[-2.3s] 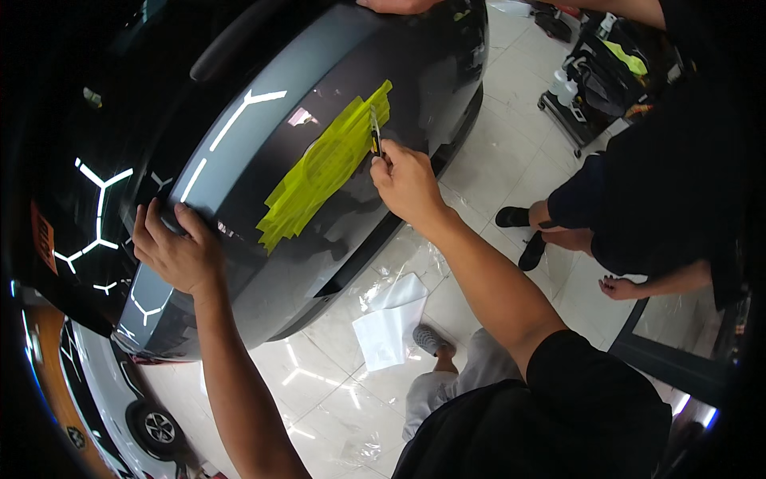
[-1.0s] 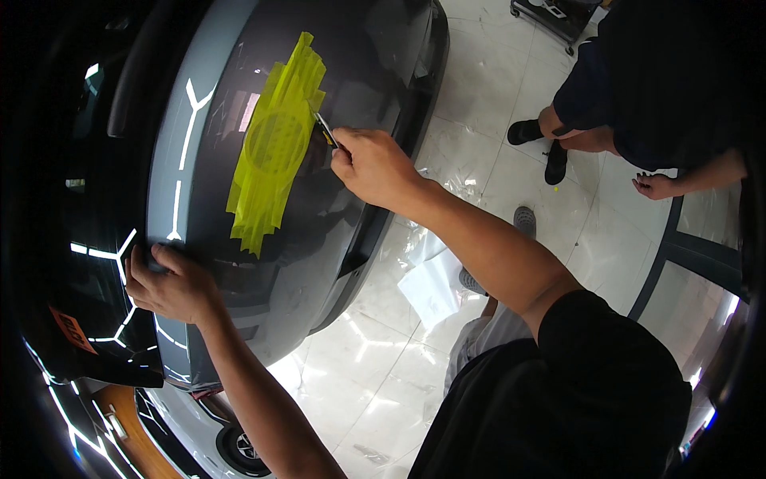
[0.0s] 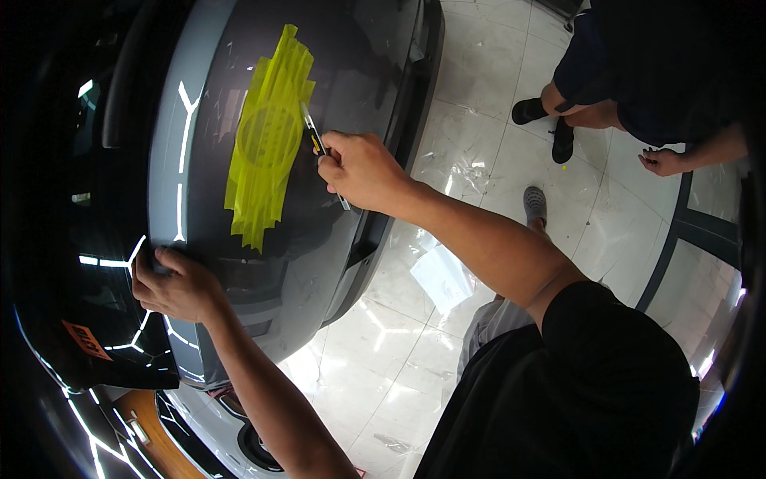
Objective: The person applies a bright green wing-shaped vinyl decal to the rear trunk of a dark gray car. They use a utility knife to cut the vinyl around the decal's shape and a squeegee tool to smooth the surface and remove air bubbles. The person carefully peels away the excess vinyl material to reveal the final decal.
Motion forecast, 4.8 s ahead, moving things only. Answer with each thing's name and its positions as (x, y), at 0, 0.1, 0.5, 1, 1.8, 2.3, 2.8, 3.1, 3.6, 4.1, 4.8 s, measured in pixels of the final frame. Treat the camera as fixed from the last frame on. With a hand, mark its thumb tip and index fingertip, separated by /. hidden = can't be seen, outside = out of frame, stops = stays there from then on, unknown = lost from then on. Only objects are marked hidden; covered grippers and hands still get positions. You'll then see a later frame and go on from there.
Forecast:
slim silver and black utility knife: (321, 151) (321, 152) (318, 152) (313, 155) (319, 161) (327, 153) (322, 169) (321, 175) (319, 181) (318, 186) (550, 209)
left hand: (155, 250)/(140, 250) (157, 248)/(140, 249) (157, 248)/(141, 248) (157, 248)/(141, 248) (157, 248)/(139, 249) (157, 247)/(139, 249) (157, 246)/(139, 247) (157, 245)/(139, 246) (156, 245)/(140, 246) (156, 248)/(138, 249) (335, 125)/(330, 126)
right hand: (323, 157)/(332, 161) (321, 162)/(327, 167) (314, 159)/(313, 162) (309, 162)/(308, 166) (319, 170)/(329, 172) (335, 165)/(342, 162) (324, 177)/(333, 175) (322, 184)/(331, 181) (319, 190)/(328, 188) (317, 194)/(322, 188) (555, 216)/(548, 207)

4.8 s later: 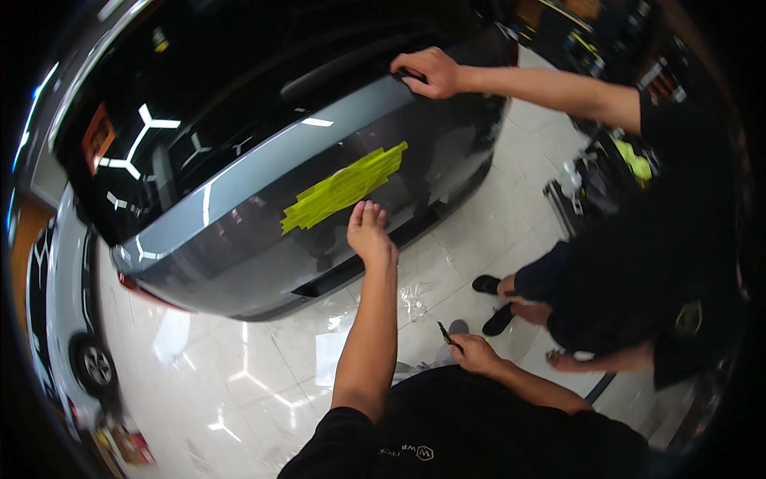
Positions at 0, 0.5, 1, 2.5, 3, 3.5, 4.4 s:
slim silver and black utility knife: (451, 341) (507, 301) (513, 291) (507, 300) (501, 293) (507, 292) (511, 290)
crumpled green vinyl scrap: (379, 182) (379, 182) (385, 177) (380, 191) (380, 191) (377, 183) (407, 177)
left hand: (367, 203)/(362, 201) (359, 191)/(360, 190) (387, 179)/(384, 178) (364, 184)/(367, 185) (368, 186)/(370, 187) (367, 180)/(367, 180) (393, 173)/(394, 170)
right hand: (452, 348)/(450, 340) (506, 307)/(505, 302) (514, 299)/(513, 295) (509, 307)/(510, 302) (504, 303)/(499, 294) (510, 302)/(507, 296) (513, 299)/(511, 291)

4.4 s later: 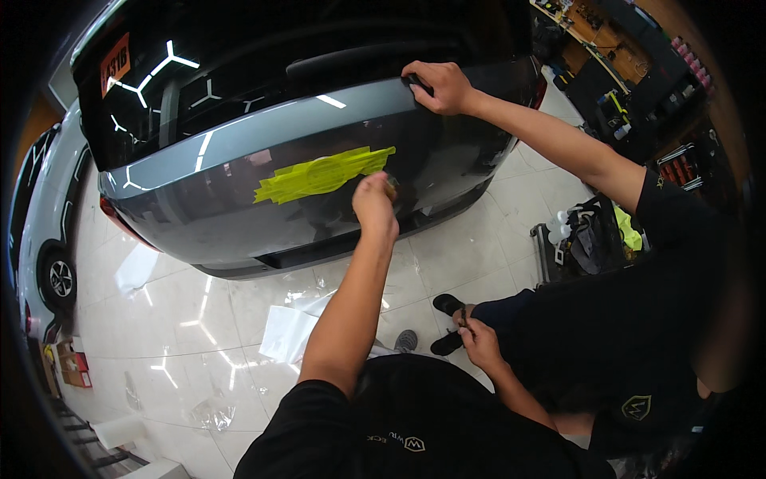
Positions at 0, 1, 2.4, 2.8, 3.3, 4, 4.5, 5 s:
slim silver and black utility knife: (464, 321) hidden (296, 328) (285, 332) (271, 355) (264, 363) (265, 356) (264, 325)
crumpled green vinyl scrap: (391, 184) hidden (303, 341) (292, 345) (281, 366) (276, 368) (275, 362) (272, 335)
thin green vinyl strip: hidden (380, 166) (380, 175) (389, 167) (382, 173) (386, 161) (426, 177) (411, 183)
left hand: (382, 176)/(384, 174) (323, 317)/(322, 321) (300, 329)/(302, 337) (289, 333)/(292, 338) (275, 355)/(280, 361) (267, 359)/(274, 362) (268, 351)/(274, 355) (269, 325)/(273, 330)
right hand: (463, 330)/(464, 322) (392, 162)/(393, 149) (386, 163)/(383, 165) (382, 163)/(383, 160) (387, 163)/(390, 156) (376, 165)/(386, 157) (424, 167)/(435, 179) (384, 159)/(384, 157)

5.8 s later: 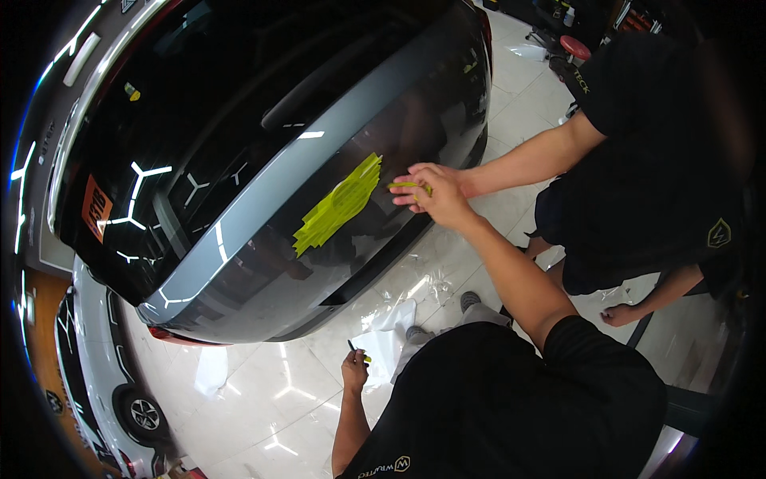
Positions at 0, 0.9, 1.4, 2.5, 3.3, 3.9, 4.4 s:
slim silver and black utility knife: (354, 352) (365, 362) (352, 349) (396, 375) (407, 365) (429, 298) (421, 210)
crumpled green vinyl scrap: (367, 359) (379, 369) hidden (390, 377) (403, 371) (353, 350) (165, 204)
thin green vinyl strip: (409, 186) (378, 201) (371, 320) hidden hidden hidden hidden
left hand: (360, 350)/(365, 353) (370, 360)/(375, 362) (356, 344)/(360, 339) (388, 377)/(390, 366) (403, 370)/(409, 369) (344, 350)/(349, 351) (162, 214)/(161, 202)
right hand: (411, 195)/(400, 188) (391, 200)/(391, 194) (375, 317)/(375, 316) (383, 366)/(384, 370) (390, 354)/(393, 353) (424, 280)/(416, 283) (424, 217)/(418, 204)

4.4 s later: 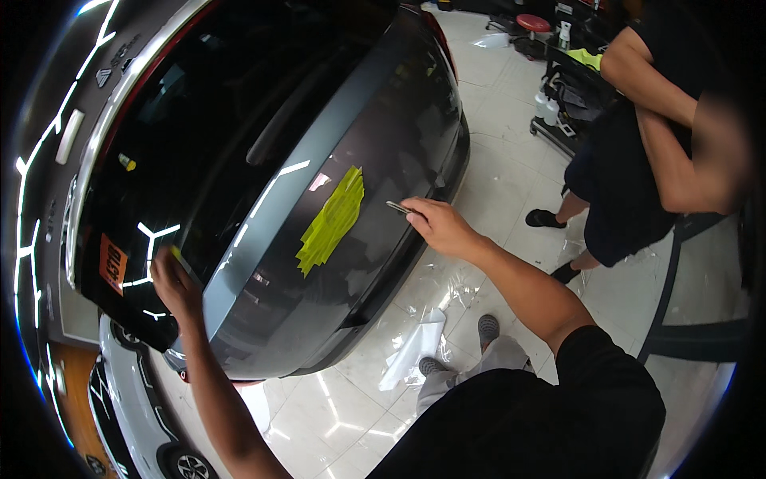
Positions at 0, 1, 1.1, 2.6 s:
slim silver and black utility knife: (408, 212) (359, 211) (358, 209) (350, 179)
left hand: (174, 262)/(172, 251) (150, 225)/(138, 228) stops
right hand: (412, 217)/(404, 207) (369, 217)/(358, 202) (369, 216)/(359, 202) (352, 192)/(336, 188)

